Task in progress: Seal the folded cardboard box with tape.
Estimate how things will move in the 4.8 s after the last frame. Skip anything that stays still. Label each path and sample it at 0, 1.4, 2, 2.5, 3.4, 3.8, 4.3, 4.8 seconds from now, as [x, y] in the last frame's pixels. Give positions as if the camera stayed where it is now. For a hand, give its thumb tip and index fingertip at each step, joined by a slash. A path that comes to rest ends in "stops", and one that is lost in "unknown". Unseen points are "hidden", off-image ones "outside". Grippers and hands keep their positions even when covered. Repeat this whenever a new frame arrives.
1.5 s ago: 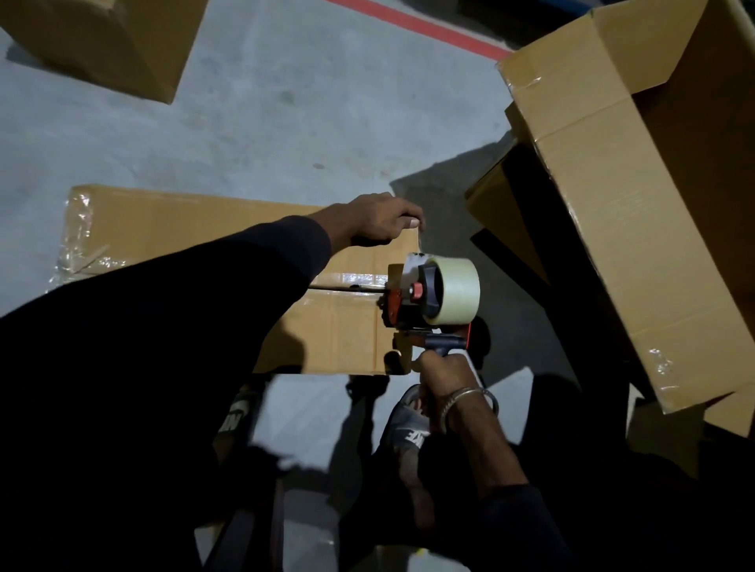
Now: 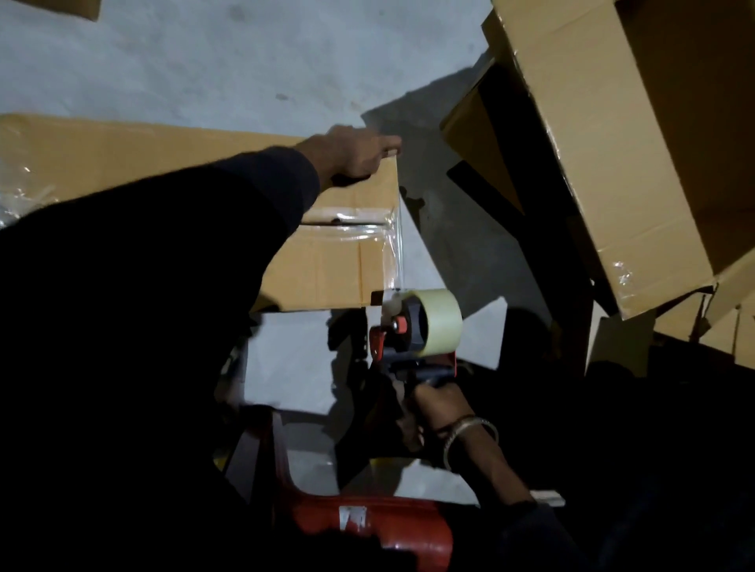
red tape dispenser: [415, 334] [475, 315] [483, 240] [487, 242] [472, 244] [440, 220] [411, 256] [402, 271]
cardboard box sealed with clear tape: [201, 212] [210, 222] [215, 223] [220, 215] [210, 204] [215, 222] [208, 217] [206, 218]
left hand: [380, 152]/[386, 158] [403, 235]/[396, 219] [376, 314]/[369, 302] [411, 221]/[396, 196] [384, 160]/[372, 122] [302, 256]/[280, 204] [224, 235]/[191, 192] [220, 234]/[183, 192]
right hand: [407, 381]/[407, 393] [440, 341]/[437, 351] [447, 290]/[449, 292] [450, 287]/[451, 292] [443, 288]/[438, 298] [422, 258]/[430, 265] [380, 294]/[398, 301] [415, 249]/[422, 251]

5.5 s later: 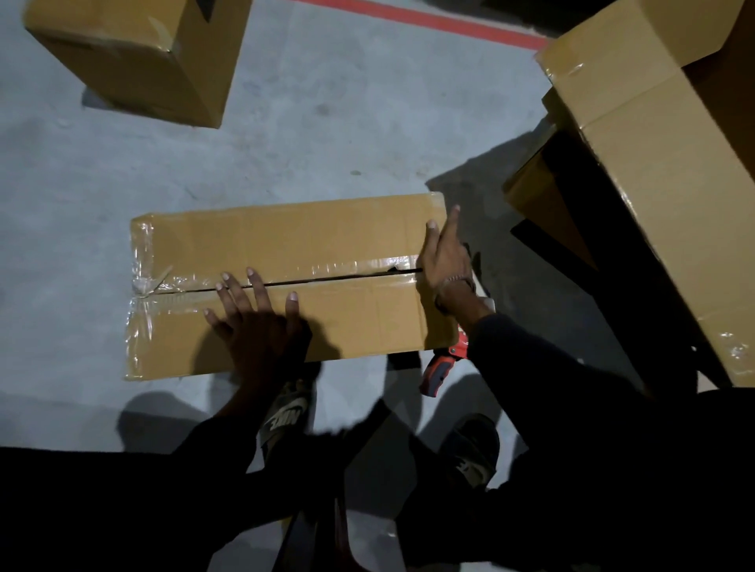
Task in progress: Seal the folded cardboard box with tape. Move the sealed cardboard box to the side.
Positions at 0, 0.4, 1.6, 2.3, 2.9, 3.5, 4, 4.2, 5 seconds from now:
cardboard box sealed with clear tape: [289, 283] [300, 274] [315, 277] [278, 159] [270, 153] [182, 16] outside outside outside
left hand: [287, 299]/[247, 276] [346, 307]/[327, 268] [138, 265]/[158, 306] outside [71, 198]/[105, 210] outside outside outside [408, 164]/[411, 160]
right hand: [437, 230]/[460, 219] [445, 290]/[455, 287] [443, 289]/[448, 294] [527, 31]/[532, 79] [379, 0]/outside outside outside outside [443, 154]/[456, 156]

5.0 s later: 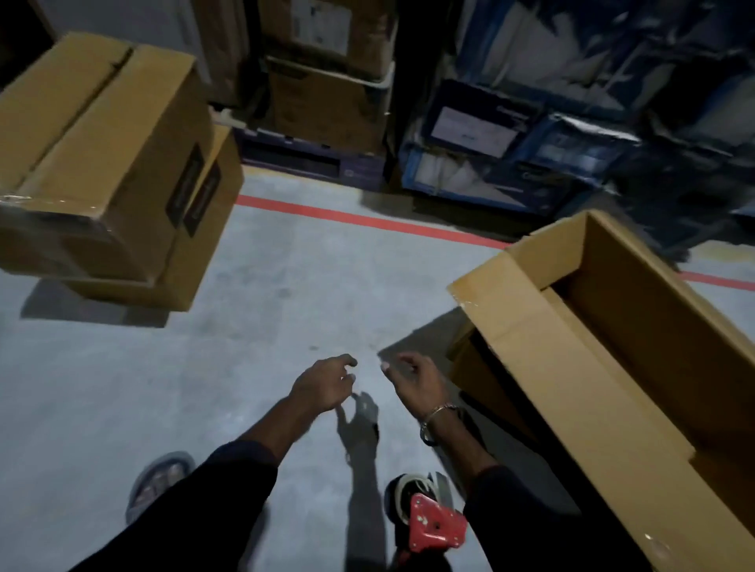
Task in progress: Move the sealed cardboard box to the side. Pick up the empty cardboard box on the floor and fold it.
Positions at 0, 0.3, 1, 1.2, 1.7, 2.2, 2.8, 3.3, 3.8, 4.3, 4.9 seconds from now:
cardboard box with blue-printed tape: [619, 383] [619, 383] [600, 379] [600, 372] [510, 317] [317, 415] [298, 431] [310, 457] [303, 460] [293, 467] [325, 444]
left hand: [356, 373]/[359, 364] [451, 430]/[452, 398] [578, 311]/[515, 275] [544, 289]/[496, 257] [434, 272]/[376, 245] [263, 428]/[214, 385] [217, 491]/[203, 430] [212, 523]/[215, 527] outside outside outside
right hand: [385, 367]/[397, 362] [490, 397]/[502, 382] [715, 480]/outside [739, 489]/outside [689, 451]/[728, 438] [405, 568]/[427, 520] outside outside/[322, 569] outside outside outside

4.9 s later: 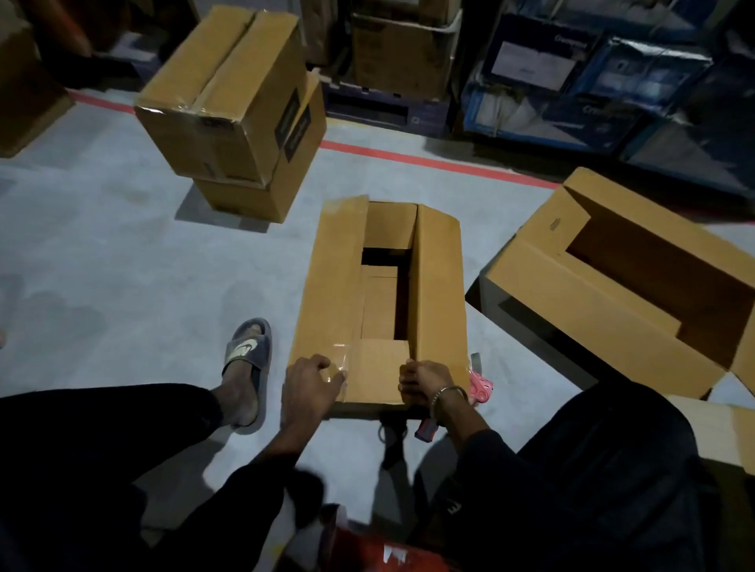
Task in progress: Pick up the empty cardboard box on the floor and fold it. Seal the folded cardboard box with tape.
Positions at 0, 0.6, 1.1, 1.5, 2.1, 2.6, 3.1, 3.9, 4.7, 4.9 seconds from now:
red tape dispenser: [478, 386] [478, 386] [478, 386] [478, 386] [478, 386] [461, 382] [464, 372] [469, 246] [465, 297] [485, 334]
cardboard box with blue-printed tape: [380, 307] [384, 303] [361, 299] [363, 301] [364, 304] [366, 300] [364, 302] [359, 325] [376, 324] [392, 355]
left hand: [340, 374]/[330, 371] [340, 367]/[287, 362] [343, 366]/[291, 365] [347, 368]/[294, 370] [346, 362]/[298, 360] [347, 348]/[299, 347] [347, 358]/[300, 344] [335, 312]/[306, 295] [346, 338]/[323, 326] [359, 368]/[333, 350]
right hand: [409, 367]/[404, 371] [459, 344]/[474, 364] [357, 370]/[370, 379] [378, 377]/[415, 366] [423, 361]/[418, 378] [437, 401]/[437, 422] [435, 395]/[443, 401] [435, 287]/[431, 290] [429, 335]/[415, 317] [442, 376]/[426, 353]

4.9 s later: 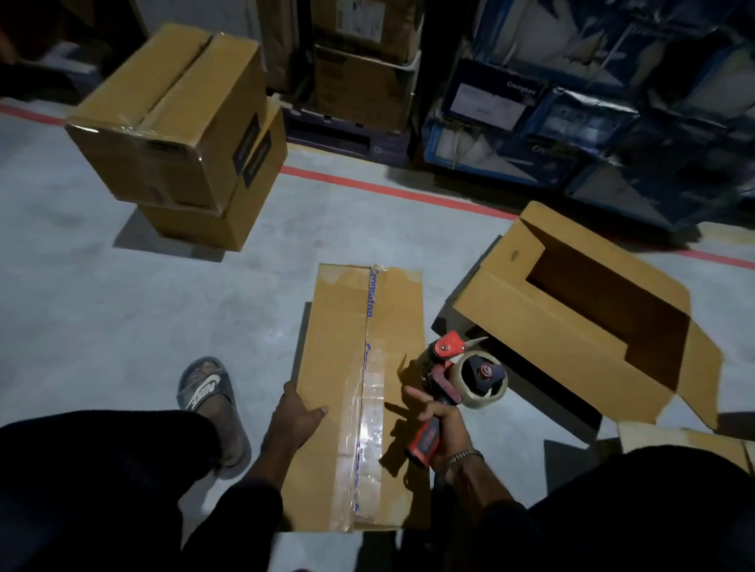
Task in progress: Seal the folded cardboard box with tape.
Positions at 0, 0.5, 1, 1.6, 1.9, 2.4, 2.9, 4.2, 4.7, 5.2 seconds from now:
red tape dispenser: [461, 374] [469, 384] [458, 366] [449, 359] [444, 358] [432, 335] [436, 306] [383, 319] [382, 317] [383, 310]
left hand: [328, 413]/[298, 394] [369, 356]/[351, 374] [404, 362]/[402, 381] [393, 358]/[398, 374] [379, 372]/[383, 379] [373, 333]/[379, 343] [378, 280]/[381, 283] [386, 266]/[384, 265] [382, 276]/[379, 264] [383, 277]/[384, 277]
right hand: [420, 423]/[401, 396] [429, 442]/[429, 431] [433, 451]/[430, 441] [427, 443]/[431, 432] [424, 440]/[429, 436] [412, 411]/[414, 415] [391, 345]/[395, 350] [364, 348]/[367, 350] [362, 343]/[364, 349] [360, 337]/[361, 349]

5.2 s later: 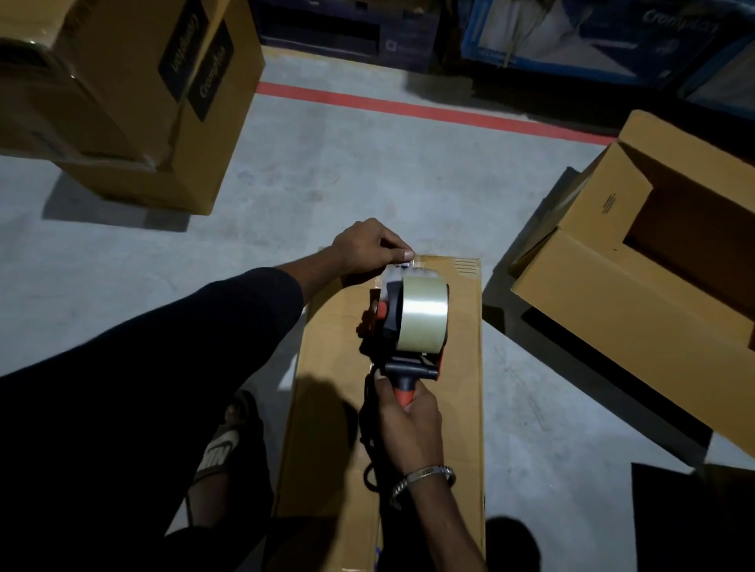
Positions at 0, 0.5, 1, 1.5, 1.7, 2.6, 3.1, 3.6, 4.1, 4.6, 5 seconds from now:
red tape dispenser: [410, 321] [392, 398] [399, 407] [396, 384] [401, 338] [391, 316] [393, 385] [402, 471] [400, 454] [410, 451] [412, 460]
cardboard box with blue-printed tape: [383, 413] [383, 429] [381, 433] [393, 426] [395, 388] [393, 370] [394, 366] [394, 349] stops
left hand: [408, 256]/[409, 255] [408, 254]/[408, 253] [417, 281]/[403, 259] [401, 239]/[395, 244] [393, 222]/[379, 211] [395, 230]/[382, 197] [395, 228]/[380, 191] [393, 234]/[380, 193] [380, 340]/[392, 299] [398, 347]/[374, 366] [372, 398]/[360, 413]
right hand: [376, 372]/[377, 390] [363, 459]/[368, 469] [366, 465]/[369, 482] [371, 445]/[376, 463] [384, 397]/[387, 414] [378, 381]/[382, 384] [386, 461]/[395, 458] [377, 545]/[390, 566] [384, 533]/[394, 547] [386, 533]/[392, 555] [386, 543]/[394, 570]

